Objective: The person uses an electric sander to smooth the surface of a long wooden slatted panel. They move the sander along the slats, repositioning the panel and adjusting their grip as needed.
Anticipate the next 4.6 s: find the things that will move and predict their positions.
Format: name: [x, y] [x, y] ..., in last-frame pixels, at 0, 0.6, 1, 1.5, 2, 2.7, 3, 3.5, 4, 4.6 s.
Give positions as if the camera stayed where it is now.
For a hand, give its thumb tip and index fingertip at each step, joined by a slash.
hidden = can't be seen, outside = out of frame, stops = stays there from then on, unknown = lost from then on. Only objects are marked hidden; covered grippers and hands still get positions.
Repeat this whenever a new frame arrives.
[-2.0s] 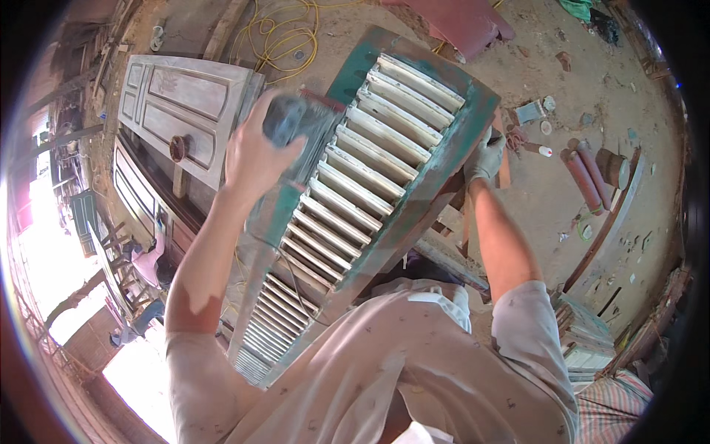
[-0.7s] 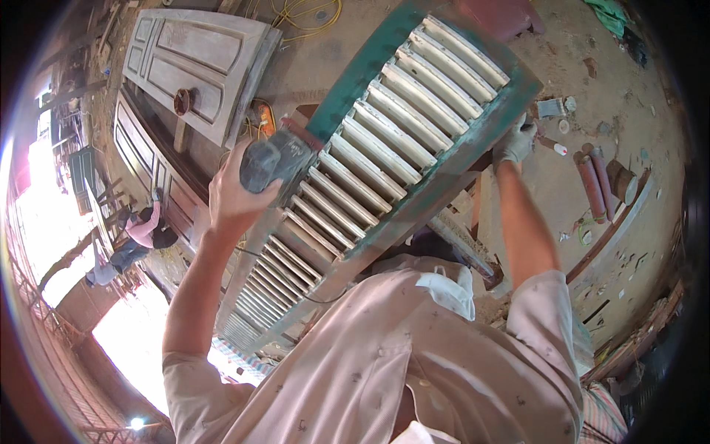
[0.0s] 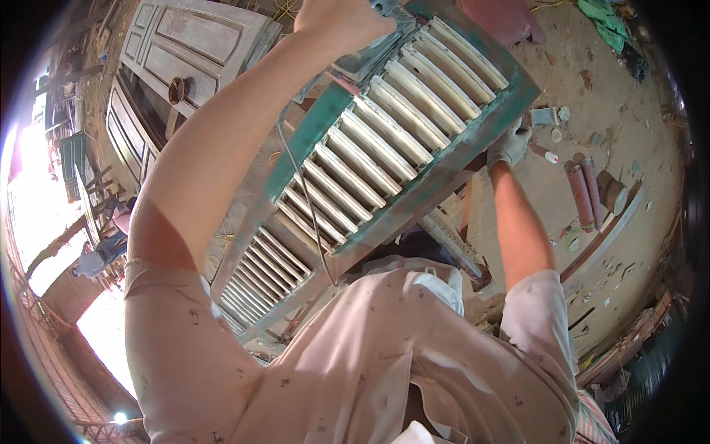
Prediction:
electric sander: [377, 33] [292, 120] [233, 185] [237, 197] [241, 210] [338, 58] [292, 125] [266, 150] outside [375, 7]
left hand: [380, 26]/outside [289, 135]/[264, 89] [232, 201]/[211, 169] [232, 218]/[215, 185] [239, 236]/[222, 204] [329, 92]/[315, 67] [282, 156]/[274, 143] [261, 172]/[255, 161] [358, 26]/[353, 19] [336, 27]/[331, 21]
right hand: [518, 112]/[519, 123] [519, 108]/[520, 118] [417, 76]/[437, 38] [341, 141]/[349, 93] [265, 198]/[239, 149] [369, 49]/[329, 19] [310, 124]/[289, 87] [286, 140]/[269, 118] [426, 6]/outside [401, 6]/outside

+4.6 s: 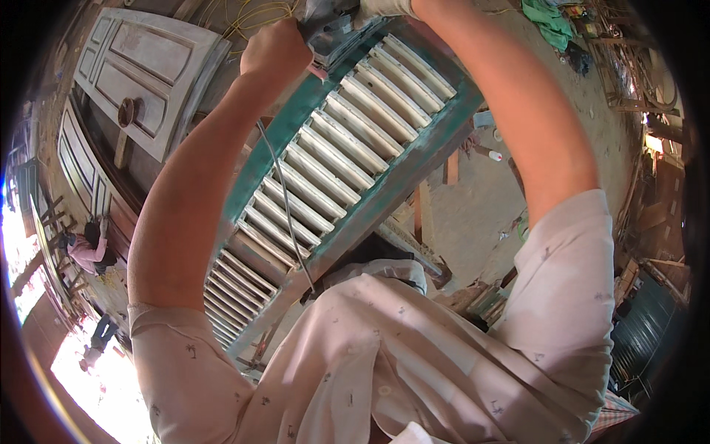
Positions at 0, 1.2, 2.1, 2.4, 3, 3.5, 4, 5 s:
electric sander: [333, 24] [221, 174] [222, 195] [248, 146] [231, 167] [284, 96] [215, 193] [320, 53]
left hand: [295, 44]/[290, 38] [206, 200]/[204, 187] [214, 221]/[203, 211] [238, 182]/[223, 166] [216, 194]/[209, 180] [272, 137]/[264, 121] [213, 216]/[207, 208] [297, 81]/[284, 78]
right hand: [358, 24]/outside [234, 180]/[215, 145] [233, 194]/[206, 167] [262, 147]/[232, 111] [239, 172]/[219, 139] [298, 91]/[291, 57] [237, 189]/[215, 161] [338, 54]/[330, 22]

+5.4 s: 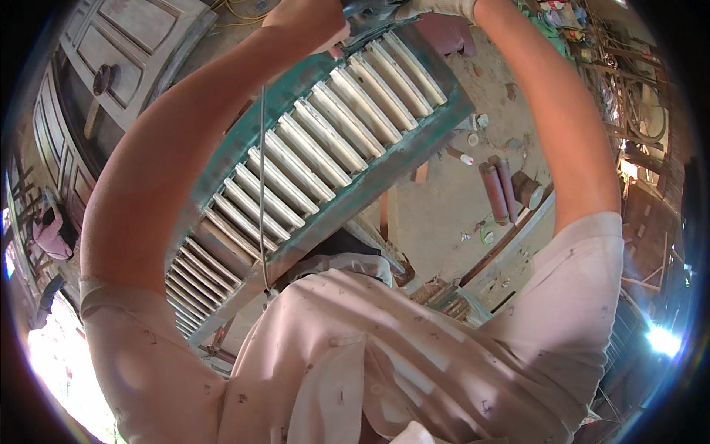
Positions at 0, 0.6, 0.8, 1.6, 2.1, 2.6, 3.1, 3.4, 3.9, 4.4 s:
electric sander: [368, 16] [329, 23] [314, 34] [172, 198] [183, 190] [160, 203] [168, 201] [164, 197] [204, 122] [259, 74]
left hand: [325, 37]/[323, 11] [303, 65]/[284, 56] [291, 74]/[278, 70] [185, 221]/[157, 189] [188, 205]/[162, 166] [167, 212]/[138, 192] [177, 210]/[146, 197] [170, 205]/[139, 194] [211, 134]/[185, 105] [264, 84]/[232, 52]
right hand: [398, 12]/outside [352, 36]/outside [341, 47]/[327, 6] [192, 196]/[167, 164] [344, 126]/[372, 91] [384, 108]/[404, 88] [382, 109]/[404, 89] [378, 108]/[403, 88] [375, 119]/[405, 94] [370, 109]/[400, 90]

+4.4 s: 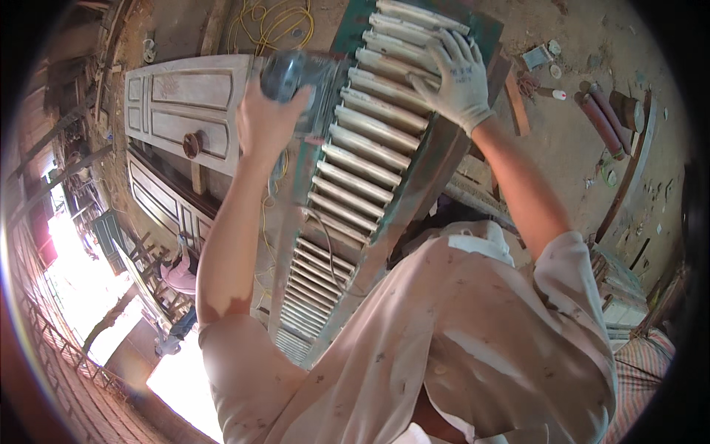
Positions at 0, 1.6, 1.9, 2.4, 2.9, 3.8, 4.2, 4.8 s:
electric sander: [300, 87] outside [319, 38] [335, 2] outside [311, 55] [314, 48] [301, 40]
left hand: [305, 92]/[270, 80] outside [326, 38]/[289, 17] [341, 1]/outside outside [319, 67]/[277, 33] [317, 78]/[307, 77] [288, 81]/[288, 72]
right hand: [414, 73]/[430, 44] [410, 85]/[429, 55] [408, 83]/[428, 54] [409, 83]/[427, 53] [407, 85]/[426, 55] [359, 60]/[338, 14] [348, 26]/[291, 11] [323, 30]/[289, 17]

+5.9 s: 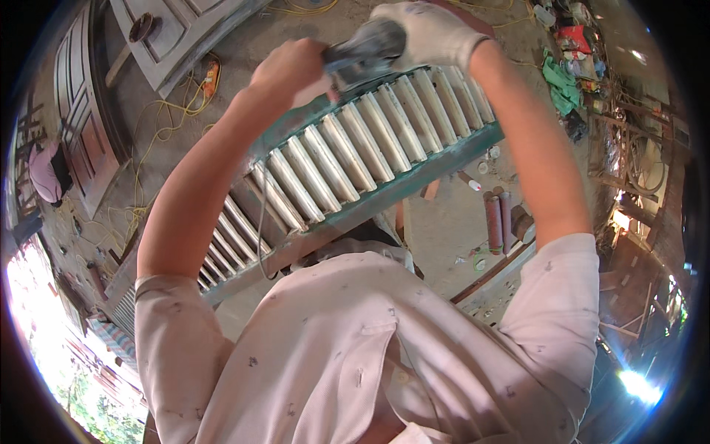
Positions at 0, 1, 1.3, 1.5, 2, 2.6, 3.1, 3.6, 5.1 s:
electric sander: [366, 53] [255, 117] [348, 61] [397, 45] [390, 35] [423, 35] [441, 30] [353, 63] [356, 65]
left hand: [323, 76]/[323, 66] [230, 151]/[228, 131] [310, 89]/[303, 74] [360, 61]/[352, 49] [341, 39]/[341, 33] [387, 51]/[374, 39] [404, 43]/[391, 31] [324, 94]/[313, 80] [312, 92]/[314, 78]
right hand: [391, 61]/[376, 30] [288, 113]/[257, 85] [377, 67]/[361, 32] [421, 46]/[407, 13] [426, 46]/[427, 13] [446, 44]/[439, 12] [466, 33]/[463, 11] [389, 63]/[374, 25] [390, 65]/[381, 35]

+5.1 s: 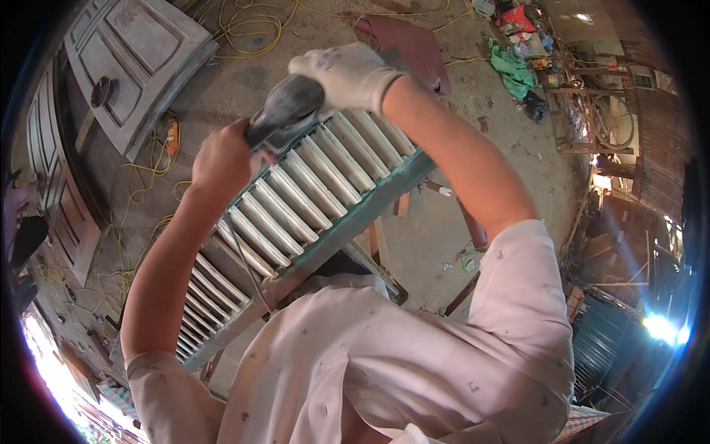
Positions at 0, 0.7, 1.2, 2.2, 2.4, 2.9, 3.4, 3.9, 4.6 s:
electric sander: [286, 113] [353, 54] [195, 161] [464, 185] [449, 199] [446, 185] [425, 183] [419, 179] [392, 127]
left hand: [251, 148]/[252, 134] [308, 76]/[306, 70] [179, 202]/[177, 190] [276, 146]/[258, 129] [297, 123]/[280, 130] [249, 168]/[244, 160] [196, 225]/[192, 215] [232, 204]/[216, 181] [274, 191]/[241, 160]
right hand: [318, 106]/[303, 77] [386, 40]/[370, 22] [230, 137]/[213, 118] [467, 221]/[469, 204] [444, 239]/[456, 216] [442, 230]/[452, 213] [432, 228]/[439, 208] [420, 223]/[435, 198] [396, 162]/[424, 134]

